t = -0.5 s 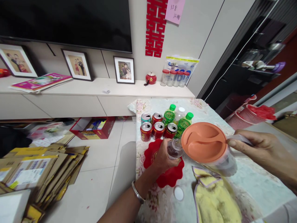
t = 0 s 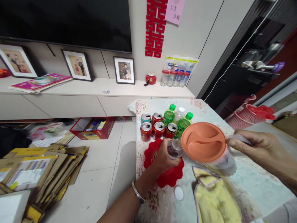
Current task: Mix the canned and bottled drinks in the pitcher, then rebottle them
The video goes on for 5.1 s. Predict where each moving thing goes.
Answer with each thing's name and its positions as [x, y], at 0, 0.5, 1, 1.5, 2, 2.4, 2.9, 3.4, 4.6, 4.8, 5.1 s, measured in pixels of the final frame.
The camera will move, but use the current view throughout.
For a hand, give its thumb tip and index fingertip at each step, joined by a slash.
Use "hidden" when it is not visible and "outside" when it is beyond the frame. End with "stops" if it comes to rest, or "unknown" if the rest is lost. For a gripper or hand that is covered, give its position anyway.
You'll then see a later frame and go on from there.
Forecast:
clear plastic bottle: [174, 150] [174, 150] [172, 151] [169, 151] [170, 151] [169, 151] [170, 151] [170, 152] [169, 153] stops
white bottle cap: [179, 193] [179, 193] [179, 193] [179, 193] [179, 193] [179, 193] [177, 201] [186, 202] [173, 144] [171, 145] [170, 144]

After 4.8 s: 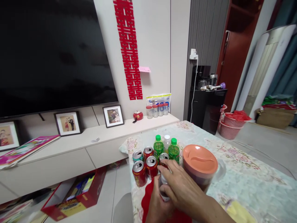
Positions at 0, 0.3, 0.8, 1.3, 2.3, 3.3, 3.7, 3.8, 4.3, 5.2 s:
clear plastic bottle: [164, 190] [164, 190] [164, 190] [164, 190] [167, 192] hidden hidden hidden [171, 202] [167, 202]
white bottle cap: [163, 178] [163, 177] [163, 176] [165, 177] [165, 177] hidden hidden hidden [171, 188] [168, 188]
yellow towel: [239, 212] [239, 212] [239, 212] [239, 212] [239, 212] [177, 200] [176, 207] [178, 207] outside [185, 219]
right hand: [167, 186]/[158, 173] [167, 182]/[162, 177] [167, 181]/[162, 175] [168, 183]/[158, 169] [182, 195]/[177, 178] [181, 206]/[171, 187] [172, 184]/[167, 180] [174, 181]/[169, 177] [185, 188]/[177, 182] [182, 190]/[176, 182]

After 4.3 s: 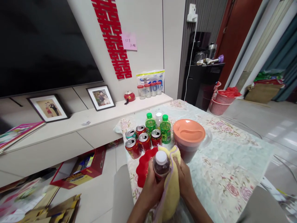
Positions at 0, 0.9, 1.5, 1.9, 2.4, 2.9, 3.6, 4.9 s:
clear plastic bottle: [161, 168] [157, 168] [154, 170] [155, 171] [156, 171] [151, 170] [156, 172] hidden
white bottle cap: [161, 157] [158, 158] [153, 161] [154, 162] [155, 163] [149, 160] [153, 163] hidden
yellow towel: [171, 184] [171, 180] [167, 185] [163, 170] [171, 184] [167, 183] [168, 184] [168, 180]
left hand: [168, 171]/[158, 153] [161, 172]/[153, 157] [162, 173]/[149, 155] [161, 172]/[151, 155] [160, 175]/[147, 157] [157, 171]/[146, 157] [148, 169]/[149, 156] unknown
right hand: [174, 156]/[167, 152] [171, 158]/[166, 152] [169, 170]/[162, 157] [162, 173]/[156, 156] [166, 163]/[158, 159] [166, 168]/[159, 161] [163, 163]/[155, 160] [167, 168]/[162, 158]

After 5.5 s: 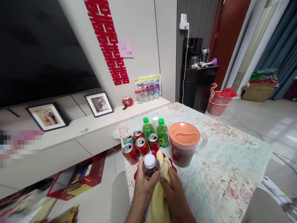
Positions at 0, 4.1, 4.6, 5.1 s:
clear plastic bottle: [151, 170] hidden [145, 193] [136, 177]
white bottle cap: [149, 161] hidden [139, 181] [114, 162]
yellow towel: [160, 189] [156, 180] [161, 177] hidden
right hand: [162, 178]/[162, 163] [150, 174]/[140, 181] [160, 170]/[147, 165] unknown

